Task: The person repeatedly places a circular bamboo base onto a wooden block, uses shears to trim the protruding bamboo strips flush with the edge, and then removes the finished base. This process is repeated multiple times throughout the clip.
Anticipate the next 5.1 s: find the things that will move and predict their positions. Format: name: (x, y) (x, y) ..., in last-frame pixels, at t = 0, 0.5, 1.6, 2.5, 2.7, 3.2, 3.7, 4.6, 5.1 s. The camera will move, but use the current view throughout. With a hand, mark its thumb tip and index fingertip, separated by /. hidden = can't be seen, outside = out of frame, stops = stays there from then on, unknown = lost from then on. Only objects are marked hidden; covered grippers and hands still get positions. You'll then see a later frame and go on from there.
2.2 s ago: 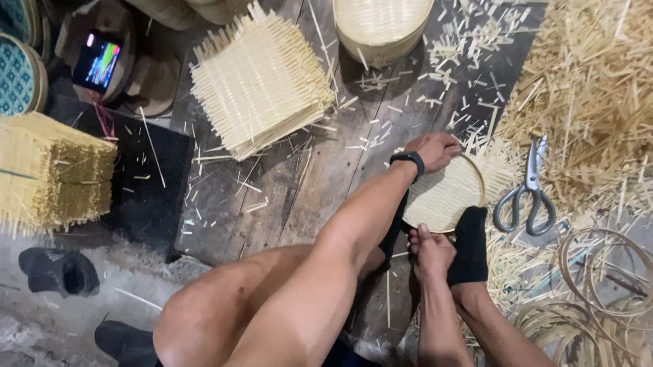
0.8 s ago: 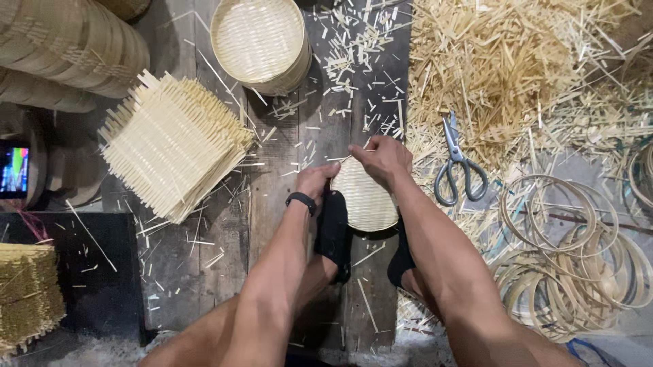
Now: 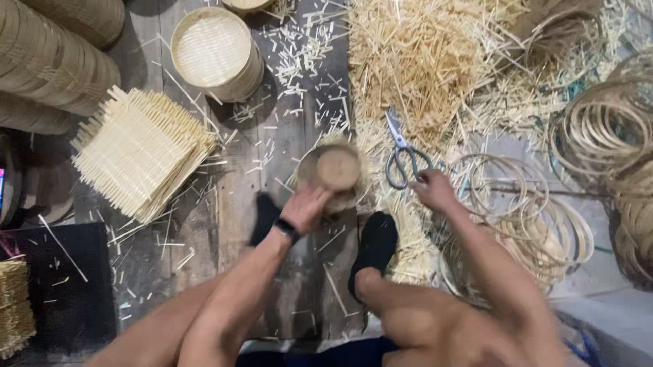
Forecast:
large metal shears: (403, 151) (401, 169) (376, 169) (373, 168) (366, 166) (375, 164) (367, 167) stops
left hand: (315, 213)/(330, 189) (346, 192)/(327, 153) (335, 200)/(326, 156) (327, 202)/(326, 160) (327, 205)/(332, 161) (335, 193)/(315, 156) (327, 202)/(323, 157) (339, 194)/(316, 156) (337, 205)/(332, 162)
right hand: (411, 182)/(421, 173) (397, 186)/(409, 178) (385, 178)/(399, 173) (382, 175)/(395, 169) (383, 174)/(392, 162) (384, 173)/(391, 163) (379, 176)/(391, 161) (375, 175)/(388, 156) (371, 177)/(391, 169)

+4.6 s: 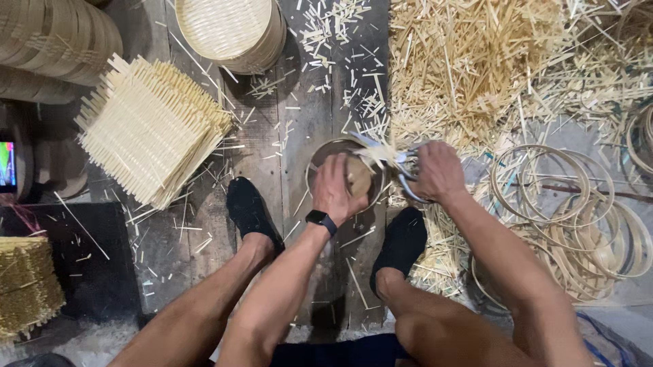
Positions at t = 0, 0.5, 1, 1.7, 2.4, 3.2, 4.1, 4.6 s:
large metal shears: (398, 160) (398, 161) (416, 157) (451, 142) stops
round wooden block: (348, 175) (349, 180) (349, 180) (359, 192) (357, 191) (357, 174) (415, 180) (415, 183)
round woven bamboo base: (348, 175) (349, 180) (349, 181) (359, 190) (357, 190) (354, 173) (333, 172) (349, 128)
left hand: (364, 197)/(341, 152) (361, 209)/(358, 160) (357, 212)/(362, 165) (369, 152)/(368, 149) (326, 175)/(321, 172) (331, 186)/(332, 184) (317, 151)/(305, 140) (333, 176)/(346, 159)
right hand: (408, 175)/(427, 153) (403, 176)/(428, 166) (427, 170)/(438, 166) (385, 177)/(388, 175) (392, 188)/(393, 188) (386, 185)/(393, 182) (440, 188)/(420, 163) (443, 192)/(423, 169)

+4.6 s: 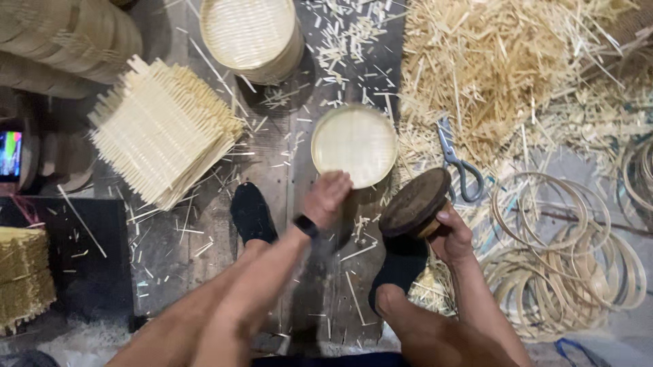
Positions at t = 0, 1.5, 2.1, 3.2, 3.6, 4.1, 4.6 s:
round wooden block: (416, 204) (354, 196) (318, 208) hidden hidden hidden hidden
round woven bamboo base: (354, 146) (237, 38) stops
woven bamboo mat: hidden (138, 130) (229, 151) (333, 186) (338, 189) stops
thin bamboo hoop: hidden hidden hidden hidden (535, 225) (577, 196) (396, 232)
left hand: (334, 191)/(349, 176) (171, 169)/(167, 166) (278, 206)/(284, 192) (300, 193)/(295, 189) (287, 182)/(266, 169) (292, 172)/(279, 157) (325, 186)/(342, 189)
right hand: (442, 214)/(422, 191) (403, 202)/(391, 201) (405, 189)/(380, 189) (374, 196)/(379, 189) (484, 228)/(500, 220) (561, 236)/(549, 231) (483, 210)/(456, 220)

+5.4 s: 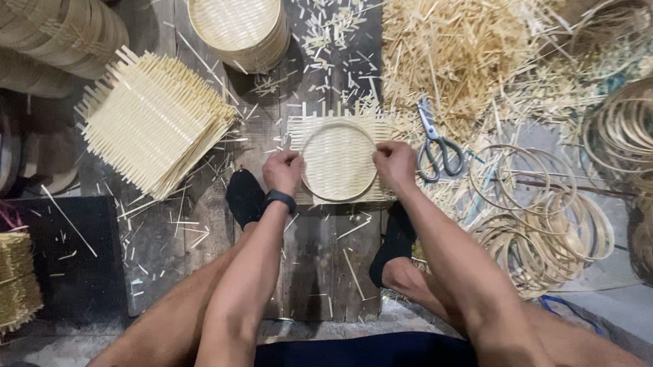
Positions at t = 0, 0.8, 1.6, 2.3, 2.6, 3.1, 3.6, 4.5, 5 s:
woven bamboo mat: (340, 159) (340, 159) (342, 155) (360, 149) (360, 149) (349, 155) (348, 156) (350, 167) (347, 173)
thin bamboo hoop: (339, 160) (338, 159) (340, 158) (353, 157) (352, 157) (347, 159) (346, 161) (347, 167) (342, 171)
left hand: (299, 157)/(296, 153) (300, 160)/(294, 153) (317, 139)/(313, 132) (343, 123)/(342, 120) (343, 122)/(341, 121) (336, 122)/(336, 123) (341, 120)/(336, 119) (339, 141)/(330, 128) (322, 199)/(330, 180)
right hand: (376, 153)/(379, 146) (374, 154)/(378, 150) (351, 181)/(360, 143) (333, 200)/(336, 157) (335, 198)/(336, 159) (344, 151)/(348, 123) (360, 112)/(360, 115) (439, 125)/(448, 107) (428, 178)/(444, 163)

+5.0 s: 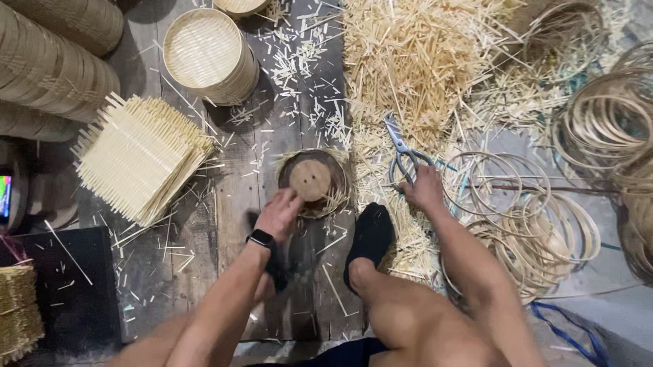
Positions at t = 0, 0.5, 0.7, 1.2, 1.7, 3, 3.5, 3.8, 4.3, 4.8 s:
large metal shears: (403, 153) (412, 185) (397, 181) (372, 165) (369, 163) (360, 160) (364, 162) (358, 162) (365, 162) (363, 166)
round wooden block: (311, 182) (323, 165) (323, 173) (319, 175) (319, 175) (318, 175) (315, 177) (316, 179) (317, 175) (318, 181)
woven bamboo mat: (312, 183) (323, 165) (323, 173) (319, 175) (319, 175) (318, 175) (315, 177) (316, 179) (317, 175) (318, 181)
thin bamboo hoop: (312, 183) (323, 165) (323, 173) (319, 175) (319, 175) (318, 175) (315, 177) (316, 179) (317, 175) (318, 181)
left hand: (296, 211)/(302, 193) (335, 185)/(312, 146) (333, 193)/(323, 150) (331, 196)/(317, 156) (338, 195)/(316, 154) (329, 191)/(312, 157) (325, 200)/(318, 162) (322, 203)/(322, 160) (334, 191)/(308, 153) (326, 207)/(325, 161)
right hand: (402, 184)/(417, 168) (403, 193)/(416, 192) (395, 189)/(403, 175) (384, 176)/(392, 161) (377, 172)/(394, 161) (377, 169)/(381, 156) (378, 170)/(388, 162) (371, 170)/(381, 158) (377, 170)/(386, 158) (376, 176)/(385, 158)

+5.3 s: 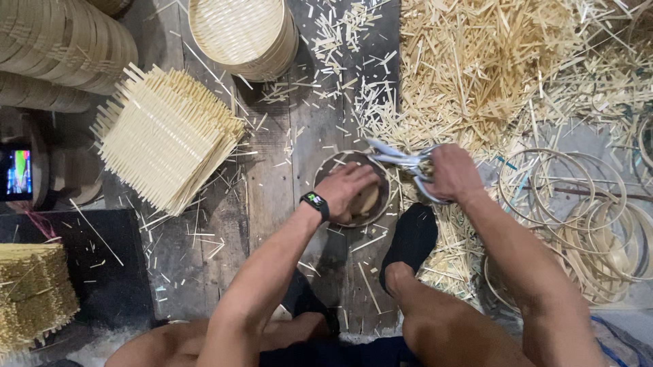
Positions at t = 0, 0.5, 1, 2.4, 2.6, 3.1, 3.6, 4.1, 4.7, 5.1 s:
large metal shears: (410, 163) (402, 168) (452, 144) (443, 152) stops
round wooden block: (353, 189) (353, 191) (357, 194) (360, 183) (360, 182) (366, 180) (390, 186) (409, 191) (411, 199) (409, 197)
woven bamboo mat: (353, 189) (353, 191) (355, 192) (356, 186) (357, 184) (357, 168) (339, 175) (323, 173) (308, 65) (220, 24)
thin bamboo hoop: (353, 189) (353, 191) (355, 192) (356, 186) (357, 184) (357, 168) (339, 175) (323, 173) (308, 65) (220, 24)
left hand: (346, 218)/(376, 175) (344, 220)/(379, 182) (351, 159)/(348, 152) (323, 190)/(326, 189) (339, 206)/(343, 206) (334, 198)/(336, 182) (319, 160)/(326, 155) (362, 191)/(349, 175) (299, 125)/(303, 121) (238, 79)/(244, 65)
right hand: (420, 176)/(438, 169) (419, 179)/(432, 167) (425, 175)/(444, 163) (393, 197)/(395, 198) (387, 204)/(387, 205) (384, 189)/(396, 167) (406, 198)/(400, 170) (428, 202)/(414, 184) (429, 209)/(416, 190) (427, 204)/(417, 188)

